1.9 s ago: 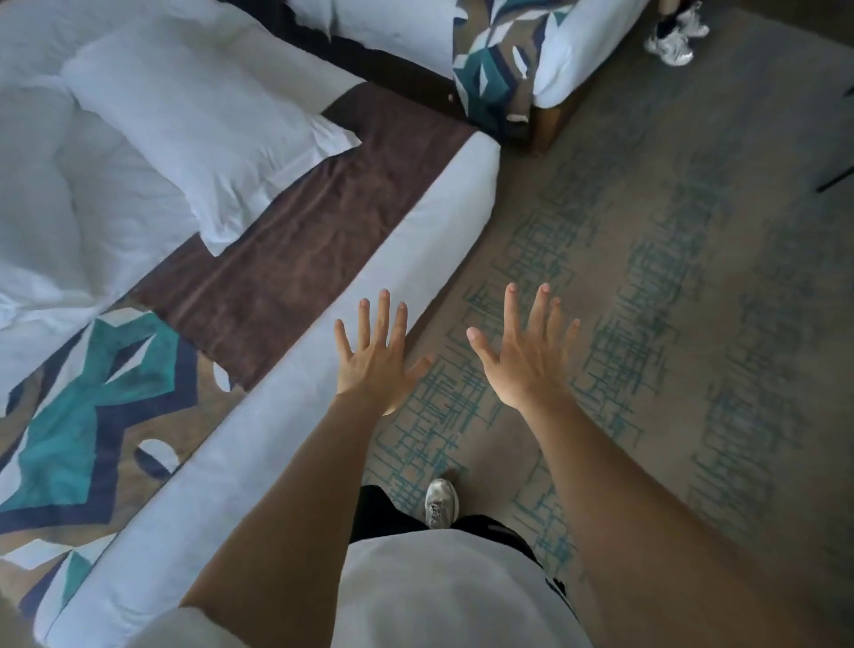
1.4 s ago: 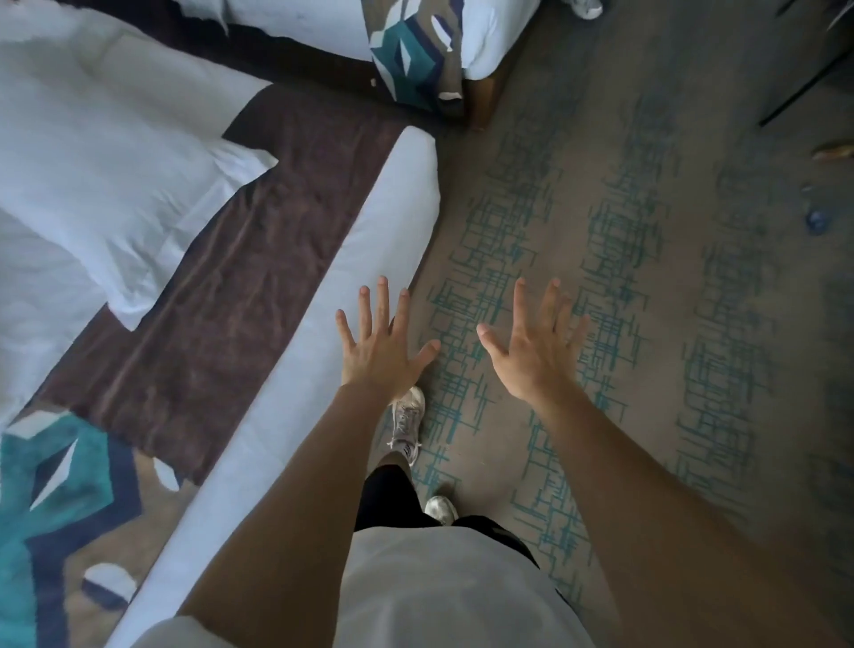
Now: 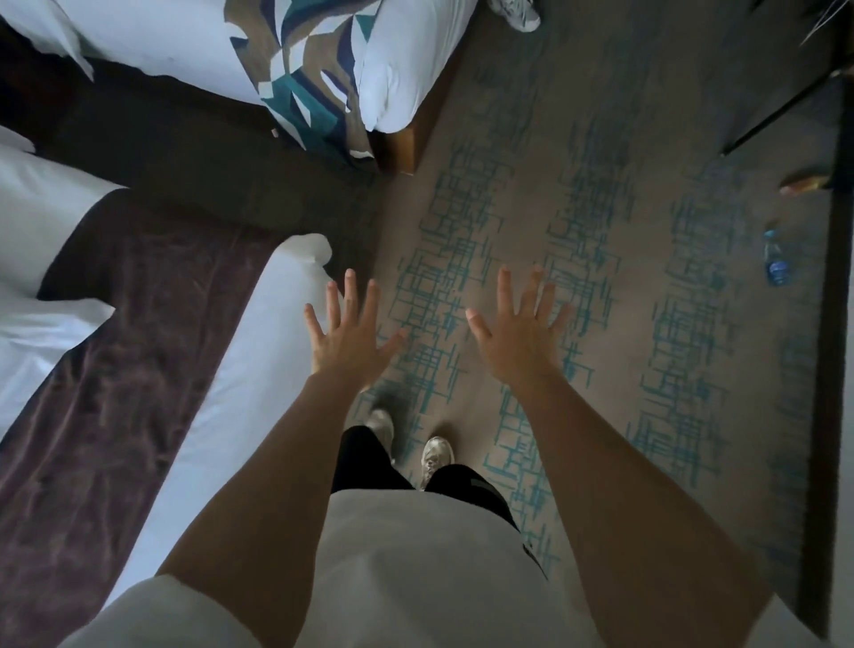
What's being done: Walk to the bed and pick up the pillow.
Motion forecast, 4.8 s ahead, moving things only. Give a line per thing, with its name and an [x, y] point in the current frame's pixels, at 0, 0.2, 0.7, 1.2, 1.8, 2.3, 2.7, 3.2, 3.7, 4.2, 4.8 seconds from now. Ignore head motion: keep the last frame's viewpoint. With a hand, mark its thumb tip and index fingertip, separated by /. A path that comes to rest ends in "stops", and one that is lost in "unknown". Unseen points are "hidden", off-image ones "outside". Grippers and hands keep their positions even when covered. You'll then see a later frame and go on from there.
left hand: [407, 328]/[371, 280] [411, 280]/[376, 239] [385, 131]/[353, 103] [345, 45]/[314, 40] [299, 0]/[260, 7] outside outside outside outside outside outside
right hand: [475, 307]/[511, 268] [470, 261]/[505, 224] [416, 119]/[448, 86] [377, 39]/[398, 6] outside outside outside outside outside outside outside

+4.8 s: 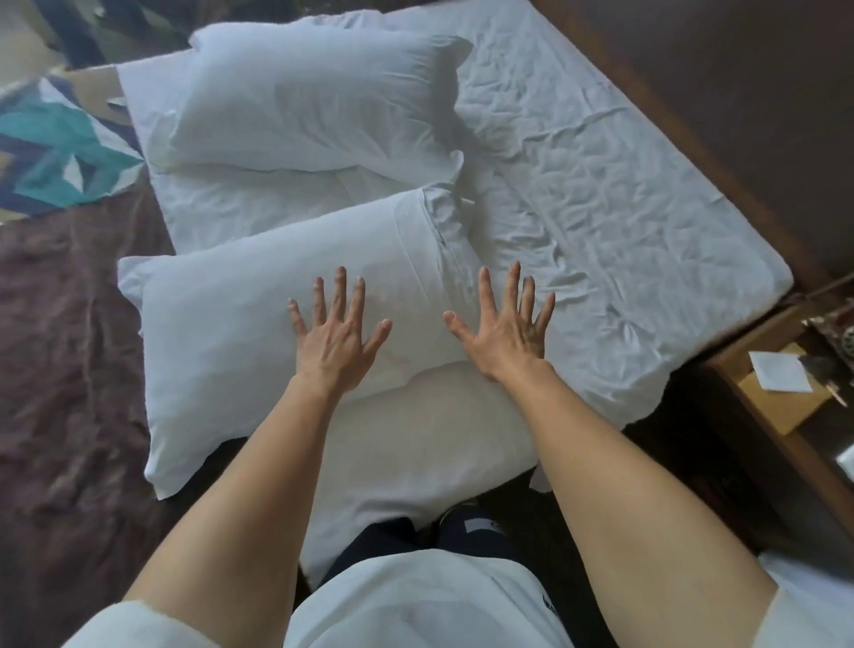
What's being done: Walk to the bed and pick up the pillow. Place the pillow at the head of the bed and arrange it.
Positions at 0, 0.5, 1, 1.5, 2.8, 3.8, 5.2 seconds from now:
white pillow: [300, 321] [300, 321] [336, 312] [343, 316] [371, 389] [379, 408] [585, 371]
left hand: [385, 321]/[357, 279] [290, 262]/[259, 243] [269, 232]/[251, 222] [272, 248]/[257, 244] [257, 465]/[201, 380] [192, 471]/[197, 408] [476, 336]/[527, 271]
right hand: [450, 311]/[489, 269] [360, 236]/[380, 205] [332, 218]/[347, 205] [330, 229]/[347, 217] [415, 410]/[443, 313] [479, 393]/[465, 340] [785, 397]/[792, 356]

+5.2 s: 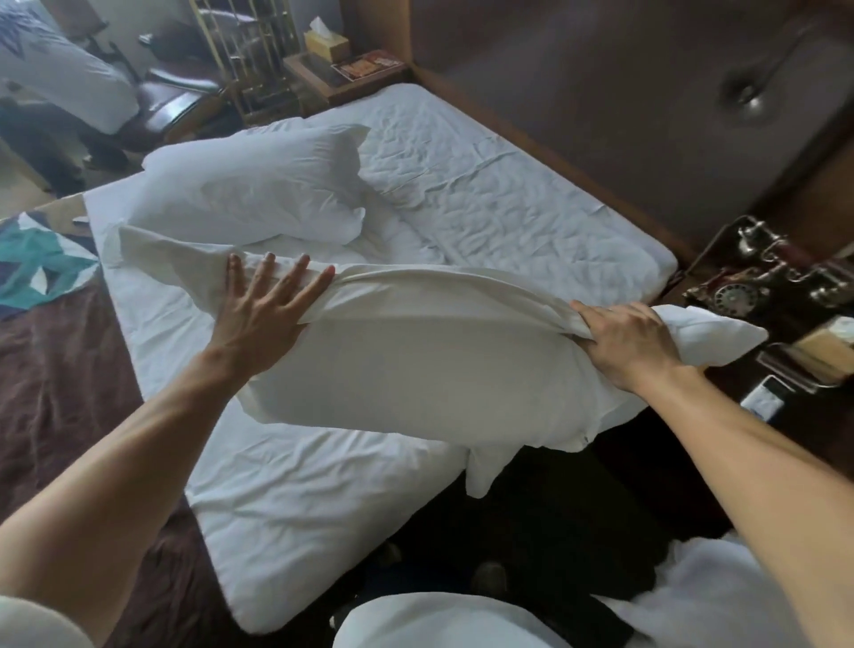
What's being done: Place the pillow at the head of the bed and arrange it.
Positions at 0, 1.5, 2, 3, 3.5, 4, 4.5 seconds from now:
white pillow: [434, 354] [619, 219] [656, 205] [603, 140] [604, 161] [606, 173] [618, 185]
left hand: [305, 329]/[326, 269] [527, 152]/[554, 120] [557, 132]/[581, 109] [523, 70]/[543, 60] [602, 123]/[603, 101] [630, 141]/[631, 135] [652, 139]/[647, 144]
right hand: [565, 337]/[574, 305] [733, 194]/[739, 189] [767, 174]/[775, 188] [674, 109]/[687, 123] [652, 137]/[678, 136] [678, 159]/[701, 168] [712, 166]/[722, 175]

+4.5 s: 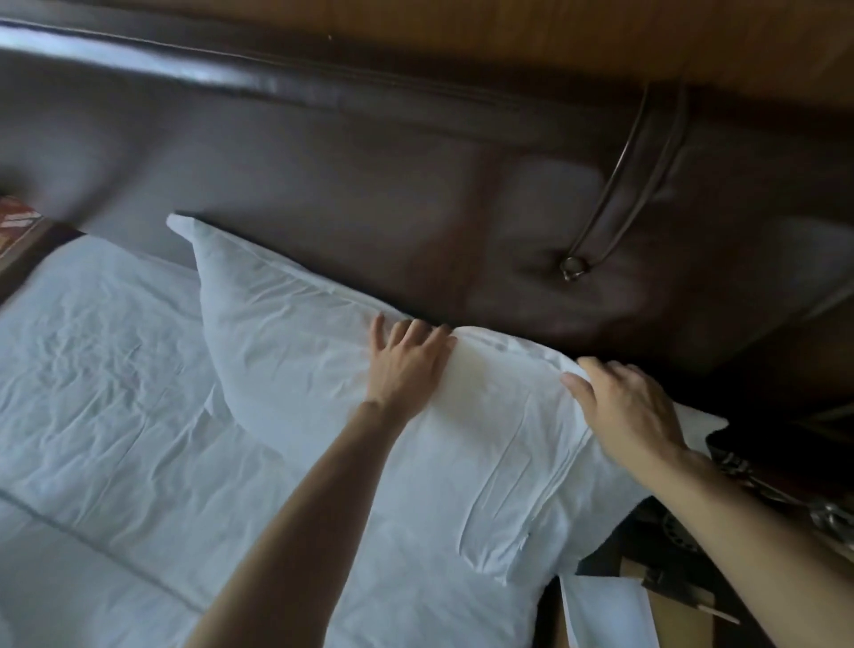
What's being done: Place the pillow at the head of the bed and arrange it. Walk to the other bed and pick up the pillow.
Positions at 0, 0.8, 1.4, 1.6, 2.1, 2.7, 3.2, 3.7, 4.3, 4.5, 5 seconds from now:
left hand: [447, 342]/[443, 333] [312, 288]/[300, 303] [364, 334]/[350, 296] [392, 340]/[358, 306] [532, 526]/[481, 463] outside outside unknown
right hand: [569, 379]/[592, 386] [567, 367]/[581, 369] [520, 406]/[529, 360] [523, 413]/[531, 365] [570, 482]/[570, 409] outside/[669, 643] outside unknown

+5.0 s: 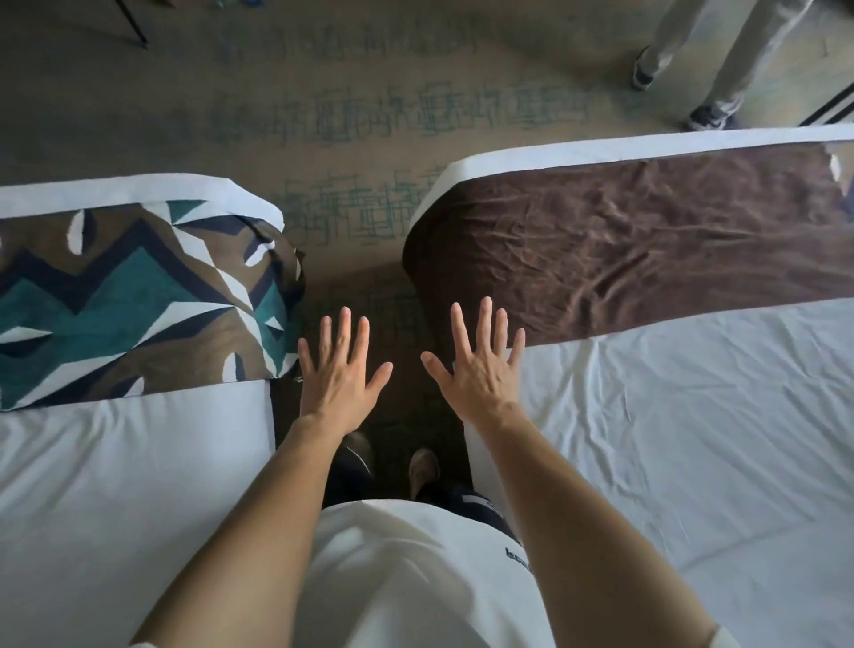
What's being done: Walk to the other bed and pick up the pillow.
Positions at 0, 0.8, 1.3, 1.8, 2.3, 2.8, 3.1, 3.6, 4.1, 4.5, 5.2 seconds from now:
left hand: [388, 363]/[360, 320] [329, 197]/[308, 160] [343, 119]/[327, 100] [382, 40]/[364, 16] outside outside outside outside outside outside outside
right hand: [428, 350]/[462, 305] [368, 178]/[401, 150] [381, 102]/[410, 77] [406, 18]/outside outside outside outside outside outside outside outside

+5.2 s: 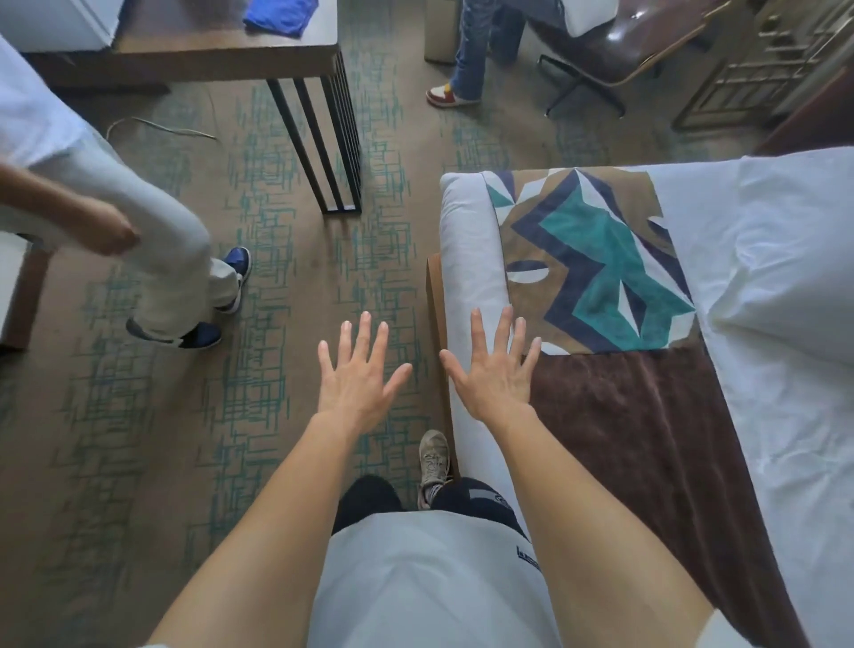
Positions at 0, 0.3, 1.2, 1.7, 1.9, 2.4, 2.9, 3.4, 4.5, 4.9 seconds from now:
left hand: [405, 363]/[379, 322] [411, 308]/[385, 273] [362, 106]/[351, 89] [399, 36]/[391, 18] [418, 8]/outside outside outside outside outside outside
right hand: [448, 348]/[482, 309] [456, 284]/[489, 250] [405, 92]/[438, 75] [437, 22]/[469, 11] [453, 1]/outside outside outside outside outside outside

